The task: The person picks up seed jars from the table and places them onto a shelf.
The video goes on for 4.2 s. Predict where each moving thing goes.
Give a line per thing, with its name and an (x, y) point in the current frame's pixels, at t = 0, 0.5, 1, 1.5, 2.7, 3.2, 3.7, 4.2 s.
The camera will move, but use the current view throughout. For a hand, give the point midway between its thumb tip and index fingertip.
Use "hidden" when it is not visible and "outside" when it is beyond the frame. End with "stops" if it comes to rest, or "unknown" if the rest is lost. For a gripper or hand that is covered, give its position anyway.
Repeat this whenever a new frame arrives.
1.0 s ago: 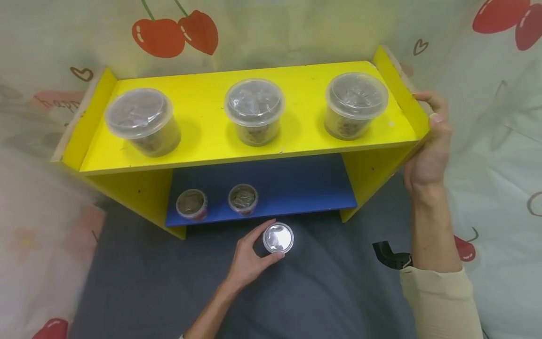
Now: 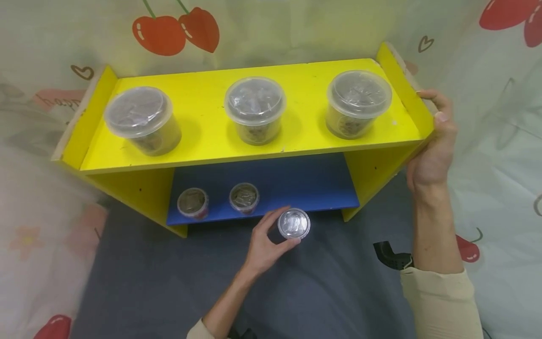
small clear lidded seed jar: (293, 225) (305, 215) (309, 204) (313, 193) (322, 190) stops
left hand: (294, 221) (302, 213) (307, 201) (311, 192) (319, 189) (313, 191) (310, 197) (301, 211)
right hand: (422, 106) (422, 105) (422, 105) (423, 104) (424, 105) (417, 116) unknown

